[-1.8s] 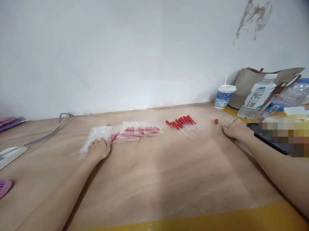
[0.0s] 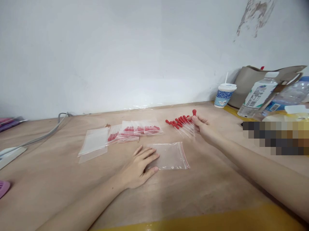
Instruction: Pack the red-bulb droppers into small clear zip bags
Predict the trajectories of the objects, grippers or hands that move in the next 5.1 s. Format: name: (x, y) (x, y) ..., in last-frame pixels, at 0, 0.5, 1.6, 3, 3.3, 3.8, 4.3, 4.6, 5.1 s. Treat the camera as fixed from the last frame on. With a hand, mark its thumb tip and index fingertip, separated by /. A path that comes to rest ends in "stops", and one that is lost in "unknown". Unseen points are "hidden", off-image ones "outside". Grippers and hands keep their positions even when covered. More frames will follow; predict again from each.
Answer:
red-bulb dropper: (194, 122) (185, 140) (175, 157) (170, 161) stops
red-bulb dropper: hidden hidden hidden hidden hidden hidden (205, 118) (192, 136) (179, 147)
right hand: (193, 116)/(189, 121) (190, 135)/(190, 131) (187, 159)/(186, 156) (182, 148)/(184, 149) (199, 123)/(199, 123) unknown

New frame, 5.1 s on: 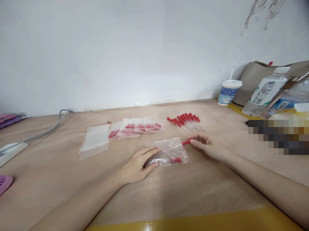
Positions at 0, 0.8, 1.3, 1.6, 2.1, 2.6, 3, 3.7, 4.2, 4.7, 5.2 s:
red-bulb dropper: (181, 145) (172, 154) (168, 156) stops
red-bulb dropper: hidden hidden hidden hidden (179, 119) (196, 135) (191, 140) (173, 151) (168, 153) stops
right hand: (189, 141)/(188, 141) (182, 154)/(181, 149) (182, 143)/(180, 142) (180, 125)/(182, 126) (178, 121)/(180, 124) (193, 132)/(200, 124) (191, 137)/(195, 133) (182, 150)/(180, 148) (181, 149)/(178, 152) (179, 128)/(181, 126) (188, 126)/(188, 118)

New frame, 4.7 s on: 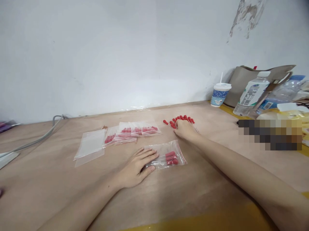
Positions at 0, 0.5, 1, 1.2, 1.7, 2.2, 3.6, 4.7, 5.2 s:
red-bulb dropper: hidden (186, 128) (184, 138) (177, 146) (166, 151) (164, 153) (164, 153) hidden (164, 154)
red-bulb dropper: (169, 125) (169, 125) (169, 125) (169, 125) (169, 125) (169, 125) (183, 139) (173, 147) (169, 148)
right hand: (175, 130)/(177, 128) (183, 128)/(184, 120) (187, 135)/(192, 131) (183, 143)/(185, 140) (175, 146)/(174, 150) (176, 132)/(175, 133) (186, 136)/(188, 136) (175, 148)/(176, 143) (175, 148)/(172, 148)

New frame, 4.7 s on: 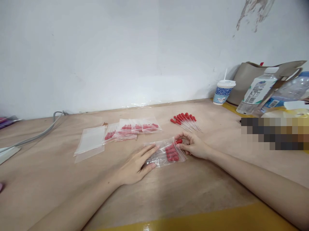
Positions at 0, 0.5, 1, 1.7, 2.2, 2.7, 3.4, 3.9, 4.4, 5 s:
clear zip bag: (165, 153) (165, 152) (166, 151) (167, 155) (182, 139) (157, 125) stops
clear zip bag: (92, 139) (92, 139) (92, 139) (92, 139) (92, 139) (92, 135) (129, 150) (174, 168) (161, 165) (162, 161)
red-bulb dropper: hidden (168, 160) (168, 159) (168, 162) (181, 146) hidden hidden hidden hidden hidden
red-bulb dropper: hidden (166, 157) (166, 156) (167, 158) (181, 142) hidden hidden hidden hidden hidden
red-bulb dropper: hidden (165, 154) (165, 153) (166, 154) (181, 138) hidden hidden hidden hidden hidden
red-bulb dropper: hidden (164, 151) (164, 150) (165, 151) (181, 134) hidden hidden hidden hidden hidden
red-bulb dropper: (173, 144) (169, 145) (167, 146) (164, 149) (181, 131) hidden hidden hidden hidden hidden
red-bulb dropper: hidden hidden hidden hidden hidden hidden hidden (174, 125) (186, 132) (182, 136)
right hand: (175, 146)/(177, 141) (176, 146)/(172, 146) (176, 141)/(171, 141) (176, 140)/(178, 138) (189, 128)/(192, 130) (163, 122)/(163, 121) (179, 125)/(180, 126) (180, 125)/(181, 126) (181, 134)/(190, 116) (178, 135)/(186, 123)

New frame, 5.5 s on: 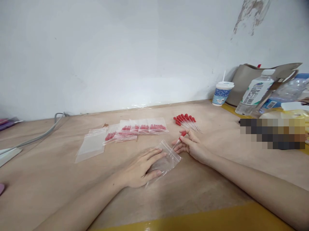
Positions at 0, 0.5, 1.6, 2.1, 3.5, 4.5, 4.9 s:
clear zip bag: (163, 162) (162, 160) (165, 159) (168, 152) stops
red-bulb dropper: (178, 141) (173, 153) (169, 158) (172, 157) (173, 158) (173, 157) (171, 156)
red-bulb dropper: hidden hidden hidden hidden (192, 133) (176, 151) (171, 153)
left hand: (161, 173)/(166, 154) (160, 172)/(165, 154) (163, 170)/(164, 154) (158, 166)/(161, 155) (156, 162)/(162, 155) (158, 164)/(162, 151) (158, 164)/(162, 152)
right hand: (179, 136)/(181, 133) (179, 153)/(178, 150) (174, 153)/(179, 157) (179, 146)/(184, 149) (186, 133)/(193, 121) (183, 151)/(182, 151) (181, 148)/(177, 151)

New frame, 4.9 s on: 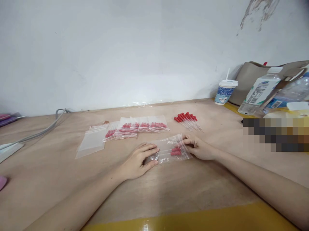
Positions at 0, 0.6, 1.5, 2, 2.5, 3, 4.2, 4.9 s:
red-bulb dropper: hidden hidden (190, 134) (186, 139) (182, 148) (169, 150) stops
red-bulb dropper: hidden hidden hidden hidden hidden hidden (190, 128) (179, 142)
right hand: (181, 147)/(177, 150) (180, 123)/(180, 123) (188, 132)/(195, 124) (191, 132)/(195, 131) (192, 148)/(190, 146) (180, 147)/(177, 148) (186, 123)/(192, 115) (186, 143)/(183, 141)

